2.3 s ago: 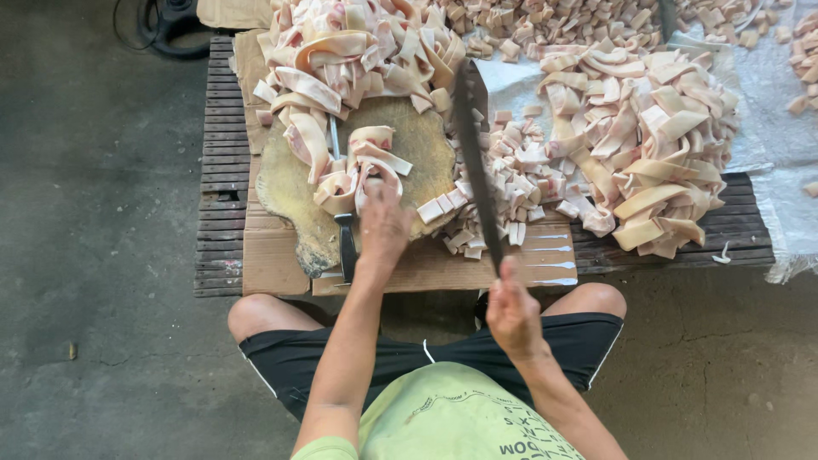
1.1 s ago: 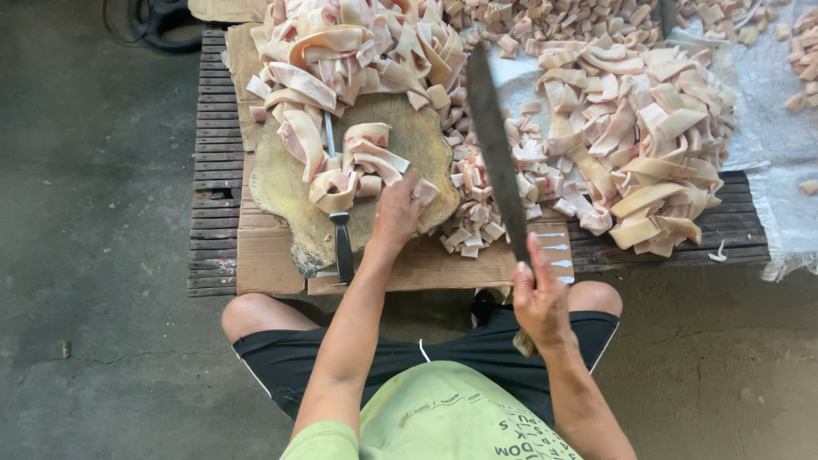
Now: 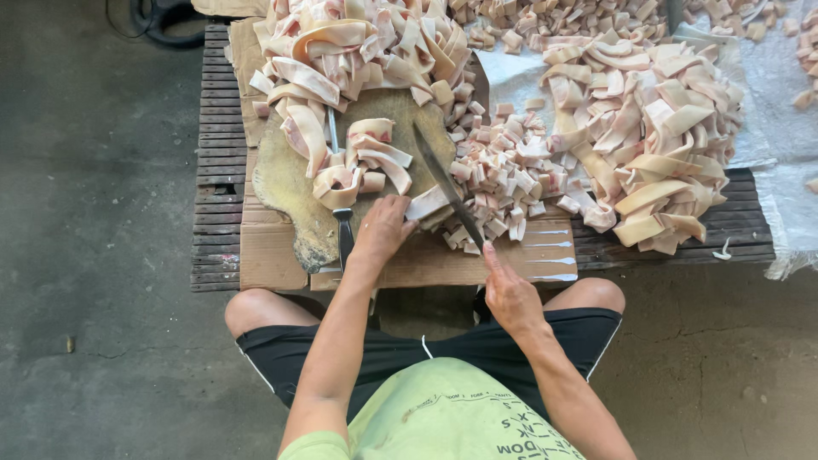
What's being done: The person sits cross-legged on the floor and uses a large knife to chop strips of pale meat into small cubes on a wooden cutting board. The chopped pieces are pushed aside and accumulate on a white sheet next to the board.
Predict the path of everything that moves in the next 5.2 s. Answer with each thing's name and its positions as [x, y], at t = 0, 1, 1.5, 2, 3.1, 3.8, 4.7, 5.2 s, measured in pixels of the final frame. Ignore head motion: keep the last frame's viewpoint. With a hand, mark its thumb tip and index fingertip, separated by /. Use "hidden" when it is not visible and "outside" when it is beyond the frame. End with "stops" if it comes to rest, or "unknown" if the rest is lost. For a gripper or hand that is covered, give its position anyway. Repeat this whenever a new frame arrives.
large machete knife: [458, 207] [456, 212] [453, 221] [482, 227] [465, 209] [512, 171] [478, 201] [475, 216]
curled tan meat strip: [335, 189] [335, 189] [335, 189] [348, 189] [435, 206] stops
left hand: [414, 224]/[408, 204] [424, 215]/[415, 203] [384, 203]/[371, 171] [353, 206]/[344, 190] [424, 223]/[421, 201] [419, 227]/[413, 206] [421, 221]/[418, 213] [353, 192]/[349, 156]
right hand: [491, 277]/[489, 241] [485, 283]/[486, 249] [485, 289]/[488, 253] [510, 294]/[519, 266] [495, 278]/[495, 246] [524, 275]/[537, 248] [504, 287]/[513, 254] [496, 295]/[506, 263]

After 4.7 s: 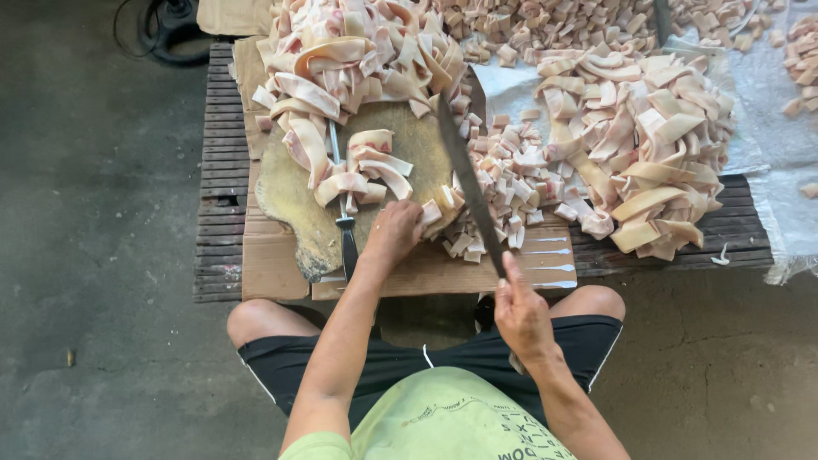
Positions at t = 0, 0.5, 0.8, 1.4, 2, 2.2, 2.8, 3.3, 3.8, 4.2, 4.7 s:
large machete knife: [477, 204] [474, 219] [461, 246] [469, 235] [539, 144] [459, 228] [467, 214] [465, 222] [510, 172] [506, 169] [490, 197]
pale pink meat strip: [340, 185] [348, 185] [352, 186] [386, 194] [438, 213] [433, 223] [434, 214] [440, 213] [458, 205] [443, 203] hidden
left hand: [421, 224]/[418, 217] [354, 196]/[350, 161] [347, 192]/[333, 173] [387, 187]/[394, 174] [413, 219]/[412, 211] [410, 229]/[410, 224] [416, 218]/[415, 213] [423, 210]/[421, 204] [454, 218]/[455, 202] [446, 222]/[428, 196] [375, 191]/[382, 165]
right hand: [503, 289]/[511, 256] [495, 297]/[504, 265] [500, 309]/[503, 275] [504, 301]/[505, 268] [536, 275]/[559, 250] [488, 299]/[490, 265] [497, 281]/[501, 246] [494, 287]/[497, 253] [523, 263]/[535, 232] [526, 282]/[540, 254] [511, 292]/[521, 260]

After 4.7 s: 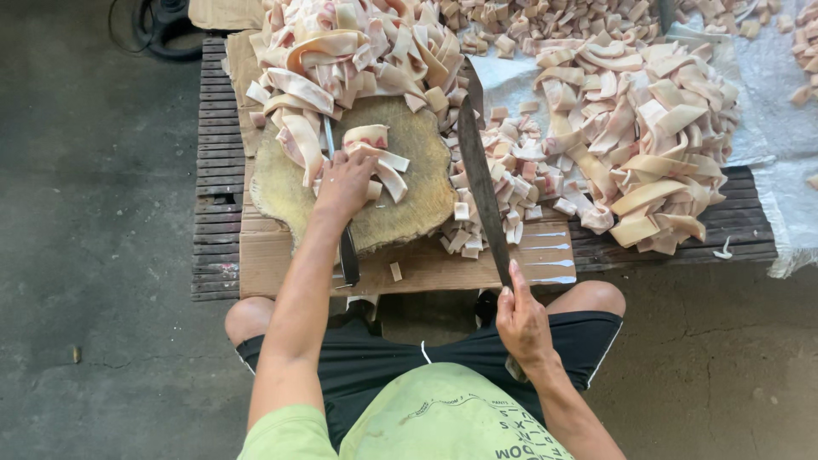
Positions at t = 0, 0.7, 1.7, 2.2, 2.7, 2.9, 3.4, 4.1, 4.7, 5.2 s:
large machete knife: [484, 198] [497, 191] [501, 175] [499, 175] [492, 175] [484, 181] [458, 237] [467, 245] [488, 201] [488, 194]
curved white meat strip: [389, 179] [407, 166] [432, 216] [430, 214] [442, 204] [444, 202] [446, 205] [468, 204] hidden hidden
wide meat strip with red marks: [366, 135] [366, 135] [366, 135] [366, 135] [366, 135] [366, 135] [366, 135] [374, 142] [387, 129] [391, 127]
left hand: [368, 192]/[374, 165] [391, 178]/[395, 174] [412, 237]/[406, 214] [416, 233]/[408, 217] [425, 225]/[419, 212] [426, 224]/[419, 211] [379, 181]/[386, 160] [368, 144]/[355, 129] [385, 143]/[369, 144] [397, 141]/[388, 143]
right hand: [506, 294]/[516, 261] [519, 277]/[526, 248] [511, 283]/[530, 253] [515, 286]/[527, 255] [512, 285]/[527, 254] [497, 288]/[514, 259] [498, 312]/[497, 277] [504, 309]/[504, 272] [516, 273]/[519, 241] [505, 268]/[513, 236]

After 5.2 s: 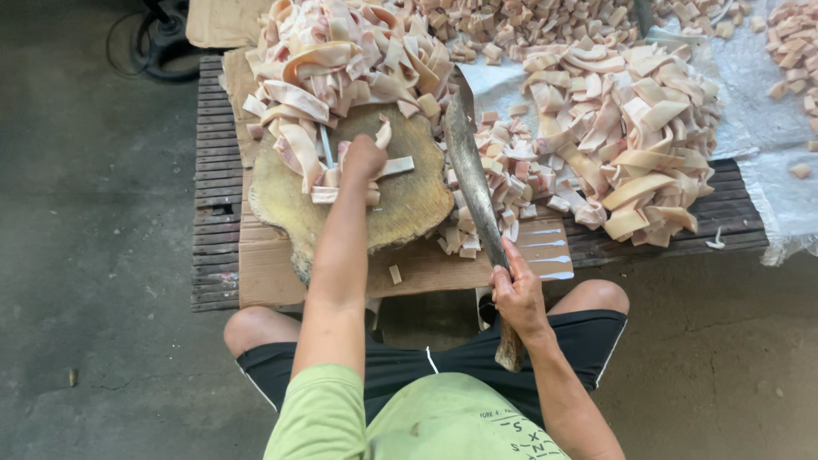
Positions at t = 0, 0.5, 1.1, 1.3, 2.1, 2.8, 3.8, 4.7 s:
large machete knife: [477, 198] [447, 209] [407, 190] [406, 220] [466, 228] [461, 205] [453, 193] [432, 206]
wide meat strip with red marks: [381, 135] [373, 217] [351, 212] [351, 213] [338, 194] [330, 204] stops
meat strip with reddish skin: hidden hidden hidden hidden [385, 191] [391, 175] [413, 216] [414, 219]
left hand: [388, 150]/[379, 151] [391, 208]/[384, 203] [365, 211]/[352, 206] [363, 211]/[352, 207] [345, 201]/[317, 171] [395, 181]/[398, 174] [393, 237]/[390, 220] [408, 230]/[402, 216]
right hand: [496, 270]/[503, 238] [481, 283]/[480, 249] [473, 275]/[471, 248] [471, 284]/[457, 254] [495, 296]/[496, 264] [480, 269]/[483, 239] [484, 277]/[489, 242] [468, 280]/[468, 243]

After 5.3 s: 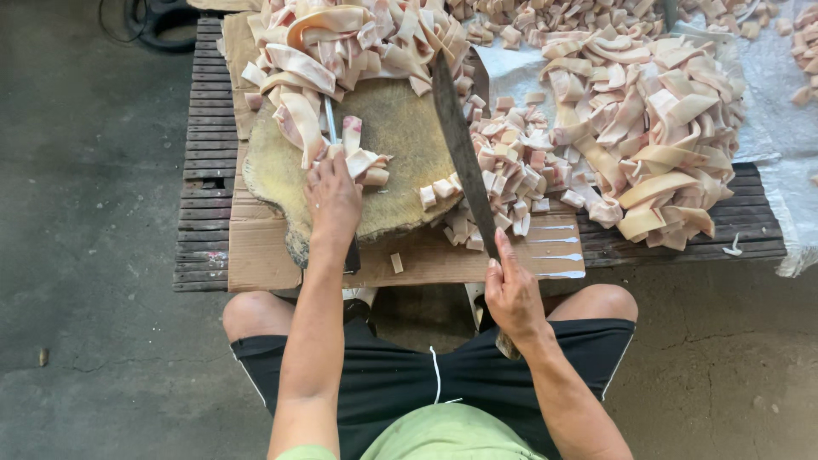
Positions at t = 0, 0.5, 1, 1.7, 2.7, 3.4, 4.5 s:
large machete knife: [469, 176] [483, 188] [505, 155] [505, 141] [474, 153] [447, 200] [494, 180]
wide meat strip with red marks: [358, 164] [336, 148] [430, 195] [427, 198] [433, 199] [434, 194] hidden
left hand: [361, 188]/[339, 154] [343, 165]/[334, 155] [422, 215]/[414, 190] [412, 224]/[404, 200] [427, 215]/[416, 191] [400, 206]/[379, 182] [364, 157]/[350, 154]
right hand: [493, 265]/[501, 229] [509, 269]/[514, 237] [524, 259]/[538, 223] [513, 255]/[535, 225] [494, 263]/[496, 242] [483, 269]/[485, 233] [516, 254]/[522, 224]

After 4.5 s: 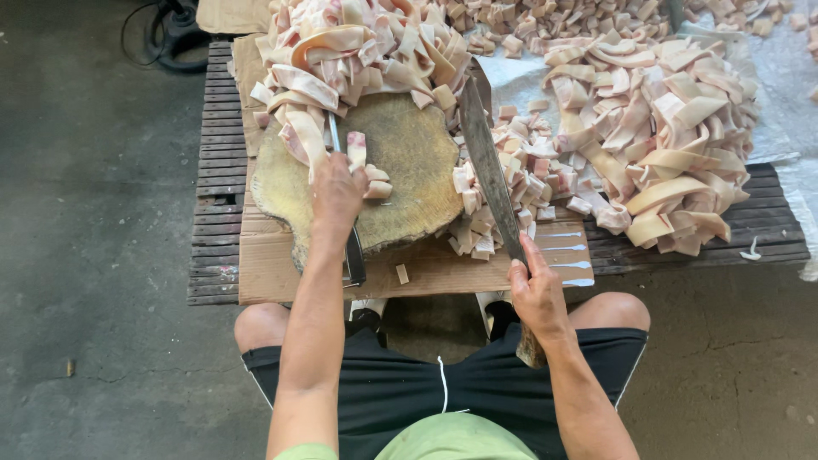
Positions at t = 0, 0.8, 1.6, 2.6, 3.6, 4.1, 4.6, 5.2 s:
large machete knife: [493, 189] [514, 148] [468, 196] [477, 184] [463, 209] [491, 199] [489, 202] [444, 207]
long meat strip with pink tip: [357, 153] [416, 215] [416, 218] [423, 218] [429, 213] hidden hidden hidden
small coiled meat strip: [377, 183] [377, 183] [377, 183] [377, 183] [377, 183] [380, 192] [421, 178] [432, 203]
left hand: [364, 167]/[350, 165] [387, 221]/[381, 211] [391, 227]/[387, 218] [408, 217]/[403, 212] [387, 220]/[382, 212] [375, 208]/[374, 197] [411, 198]/[415, 185] [418, 222]/[418, 206]
right hand: [516, 264]/[523, 233] [530, 280]/[545, 251] [500, 280]/[504, 242] [510, 282]/[516, 247] [496, 296]/[502, 257] [516, 279]/[523, 245] [514, 283]/[520, 250] [490, 284]/[484, 249]

